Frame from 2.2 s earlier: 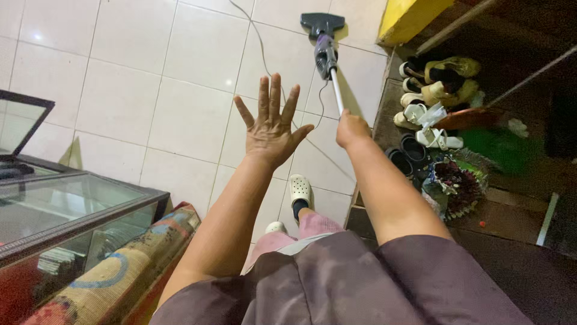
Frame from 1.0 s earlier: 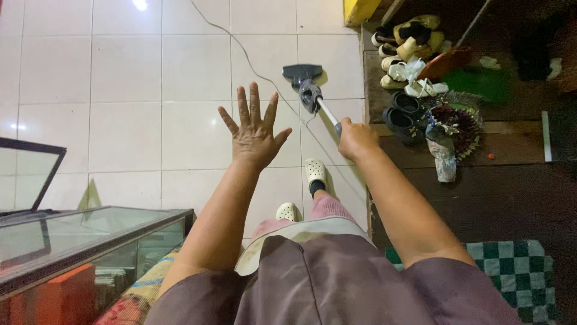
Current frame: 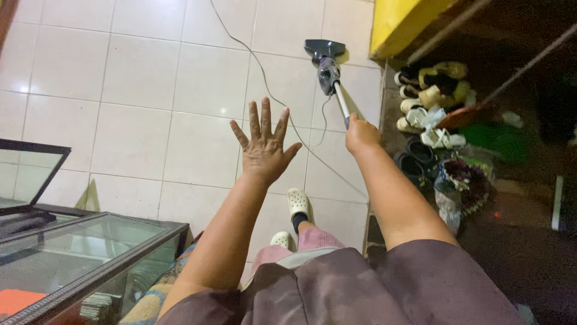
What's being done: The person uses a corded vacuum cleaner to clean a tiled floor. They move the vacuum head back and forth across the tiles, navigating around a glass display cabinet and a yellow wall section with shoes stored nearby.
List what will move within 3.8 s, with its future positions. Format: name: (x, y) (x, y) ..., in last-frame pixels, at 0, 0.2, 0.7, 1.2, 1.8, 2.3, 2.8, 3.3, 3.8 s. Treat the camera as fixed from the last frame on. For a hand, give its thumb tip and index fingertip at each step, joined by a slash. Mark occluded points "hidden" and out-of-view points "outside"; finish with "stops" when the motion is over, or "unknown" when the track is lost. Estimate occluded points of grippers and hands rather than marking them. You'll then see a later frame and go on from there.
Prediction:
grey corded stick vacuum cleaner: (328, 75) (328, 62) (308, 87) (276, 139) (272, 100) (273, 28) outside outside (241, 3)
left hand: (301, 147)/(286, 109) (297, 137)/(280, 100) (279, 158)/(263, 121) (253, 195)/(236, 159) (239, 168)/(218, 133) (247, 98)/(225, 65) (247, 69)/(227, 37) (238, 61)/(220, 29) (203, 41)/(188, 0)
right hand: (355, 129)/(355, 123) (354, 113)/(355, 106) (334, 144)/(335, 134) (303, 191)/(305, 184) (299, 145)/(301, 139) (300, 77)/(303, 73) (299, 31)/(302, 29) (290, 31)/(295, 32) (269, 61)/(269, 59)

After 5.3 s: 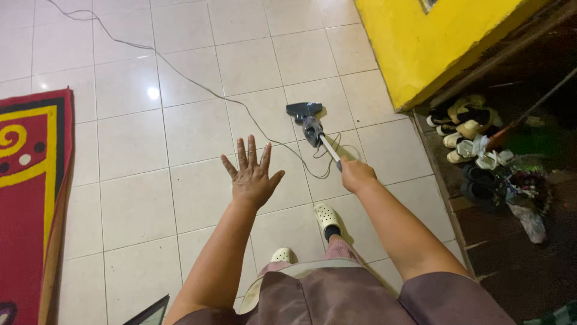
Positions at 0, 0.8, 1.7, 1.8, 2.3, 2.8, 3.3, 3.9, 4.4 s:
grey corded stick vacuum cleaner: (312, 130) (311, 96) (324, 91) (327, 99) (333, 144) (331, 160) (344, 124) (348, 132) (341, 177)
left hand: (284, 172)/(267, 143) (290, 149)/(274, 122) (302, 136)/(287, 110) (298, 143)/(285, 114) (285, 175)/(276, 141) (296, 184)/(291, 150) (297, 176)/(290, 145) (303, 176)/(297, 145) (276, 194)/(276, 159)
right hand: (347, 170)/(345, 166) (344, 134)/(343, 131) (355, 136)/(353, 134) (356, 147)/(355, 142) (355, 205)/(357, 195) (361, 219)/(360, 210) (365, 175)/(366, 169) (370, 188)/(371, 184) (342, 243)/(346, 237)

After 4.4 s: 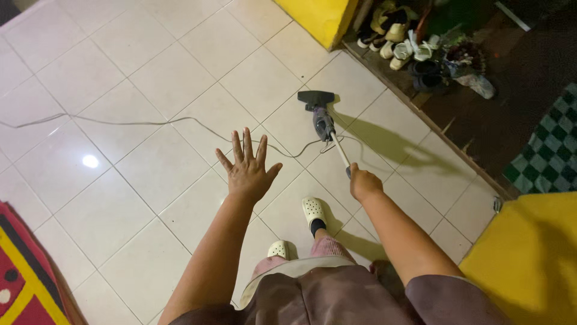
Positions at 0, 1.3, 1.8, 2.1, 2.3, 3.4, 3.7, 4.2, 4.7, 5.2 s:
grey corded stick vacuum cleaner: (323, 124) (333, 76) (322, 88) (306, 117) (300, 131) (316, 121) (318, 114) (284, 149) (243, 186) (247, 180)
left hand: (282, 166)/(264, 136) (286, 128)/(271, 102) (272, 125)/(262, 96) (242, 140)/(239, 108) (230, 150)/(229, 117) (244, 157)/(242, 126) (242, 155)/(240, 125) (202, 178)/(206, 145) (160, 208)/(167, 172) (171, 211)/(179, 177)
right hand: (356, 177)/(355, 171) (349, 121)/(349, 118) (330, 138)/(334, 133) (304, 174)/(309, 172) (296, 191)/(302, 187) (318, 169)/(322, 165) (314, 164)/(321, 159) (266, 207)/(278, 197) (224, 247)/(237, 237) (236, 242)/(246, 230)

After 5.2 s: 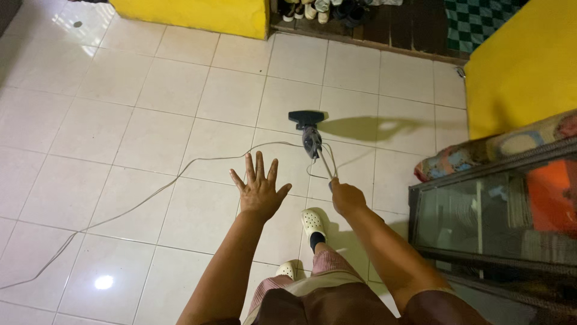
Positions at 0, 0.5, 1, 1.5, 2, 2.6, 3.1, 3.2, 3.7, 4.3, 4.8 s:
grey corded stick vacuum cleaner: (311, 142) (316, 92) (315, 76) (300, 111) (304, 157) (302, 125) (291, 77) (289, 72) (291, 83) (309, 139) (307, 119)
left hand: (290, 186)/(275, 159) (296, 149)/(279, 128) (306, 139)/(286, 121) (303, 171)/(282, 150) (302, 208)/(279, 182) (306, 178)/(284, 157) (306, 135)/(284, 119) (306, 132)/(284, 117) (304, 142)/(281, 125) (305, 182)/(283, 160) (307, 170)/(286, 149)
right hand: (339, 191)/(337, 180) (344, 135)/(342, 130) (343, 113)/(339, 109) (334, 150)/(332, 147) (337, 199)/(339, 195) (335, 162)/(335, 159) (325, 110)/(323, 107) (324, 104)/(321, 101) (323, 110)/(324, 111) (354, 159)/(347, 153) (344, 147)/(341, 143)

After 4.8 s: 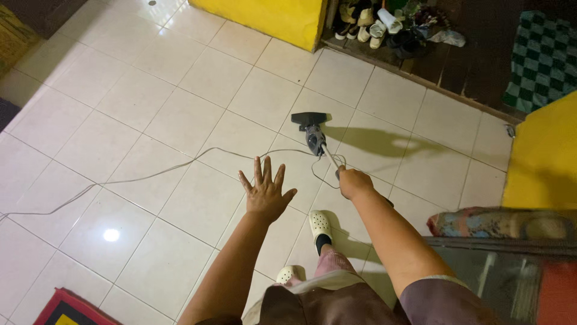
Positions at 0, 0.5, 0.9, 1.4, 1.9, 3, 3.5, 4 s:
grey corded stick vacuum cleaner: (316, 140) (316, 91) (314, 67) (329, 84) (366, 127) (402, 80) (404, 59) (383, 56)
left hand: (296, 190)/(282, 164) (314, 144)/(298, 124) (314, 130)/(296, 113) (320, 136)/(303, 116) (330, 167)/(317, 141) (392, 128)/(379, 107) (394, 118)/(378, 100) (389, 119)/(372, 101)
right hand: (345, 177)/(344, 172) (346, 125)/(344, 123) (345, 98)/(344, 96) (359, 124)/(358, 119) (392, 172)/(391, 166) (417, 117)/(416, 114) (419, 91)/(417, 89) (392, 81)/(389, 84)

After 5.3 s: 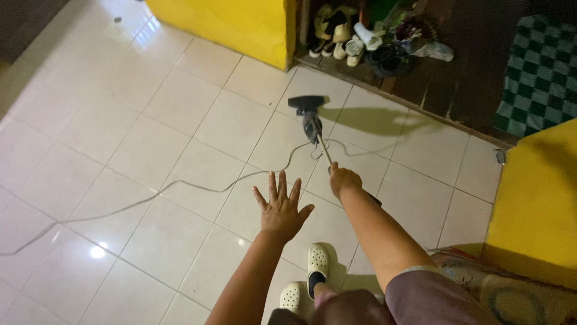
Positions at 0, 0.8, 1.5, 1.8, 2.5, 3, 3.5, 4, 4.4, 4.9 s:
grey corded stick vacuum cleaner: (312, 126) (360, 180) (394, 164) (410, 139) (424, 118) (413, 118) (385, 103) (376, 123) (364, 164) (364, 168)
left hand: (313, 207)/(298, 179) (323, 245)/(313, 208) (353, 234)/(343, 200) (380, 209)/(368, 180) (415, 182)/(400, 155) (397, 184)/(380, 157) (376, 182)/(356, 159) (363, 200)/(346, 173) (350, 227)/(338, 195) (353, 235)/(342, 203)
right hand: (337, 175)/(338, 169) (375, 236)/(378, 226) (398, 203)/(398, 202) (410, 180)/(414, 173) (432, 147)/(431, 149) (414, 142)/(411, 148) (391, 130)/(391, 132) (383, 157)/(382, 157) (367, 200)/(370, 201) (369, 210)/(371, 208)

